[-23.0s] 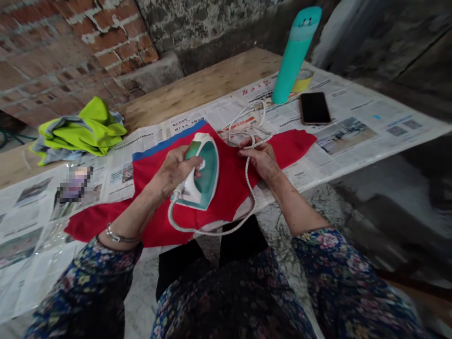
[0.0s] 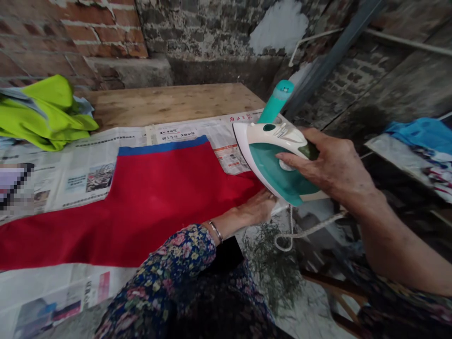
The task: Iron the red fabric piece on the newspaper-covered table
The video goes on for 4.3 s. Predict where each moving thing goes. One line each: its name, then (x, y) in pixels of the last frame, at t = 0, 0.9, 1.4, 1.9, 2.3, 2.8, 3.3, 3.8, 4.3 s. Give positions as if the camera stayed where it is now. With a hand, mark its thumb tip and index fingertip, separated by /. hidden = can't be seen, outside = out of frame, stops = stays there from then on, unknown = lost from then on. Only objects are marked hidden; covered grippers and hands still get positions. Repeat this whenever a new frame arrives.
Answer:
teal and white iron: (279, 162) (205, 169) (142, 194) (180, 155) (150, 191) (174, 250) (231, 211) (175, 260) (239, 200)
red top with blue hem: (166, 198) (137, 231) stops
left hand: (272, 205)/(287, 198) (143, 235)/(129, 218) (150, 239)/(131, 223) (148, 238)/(129, 223) (108, 248)/(90, 231) (114, 240)/(97, 226) (141, 236)/(126, 220) (124, 236)/(122, 217) (127, 236)/(126, 217)
right hand: (277, 152)/(280, 138) (192, 163)/(193, 155) (127, 191)/(125, 184) (163, 148)/(168, 145) (130, 188)/(138, 179) (168, 254)/(156, 240) (217, 199)/(219, 189) (163, 246)/(150, 223) (220, 186)/(219, 172)

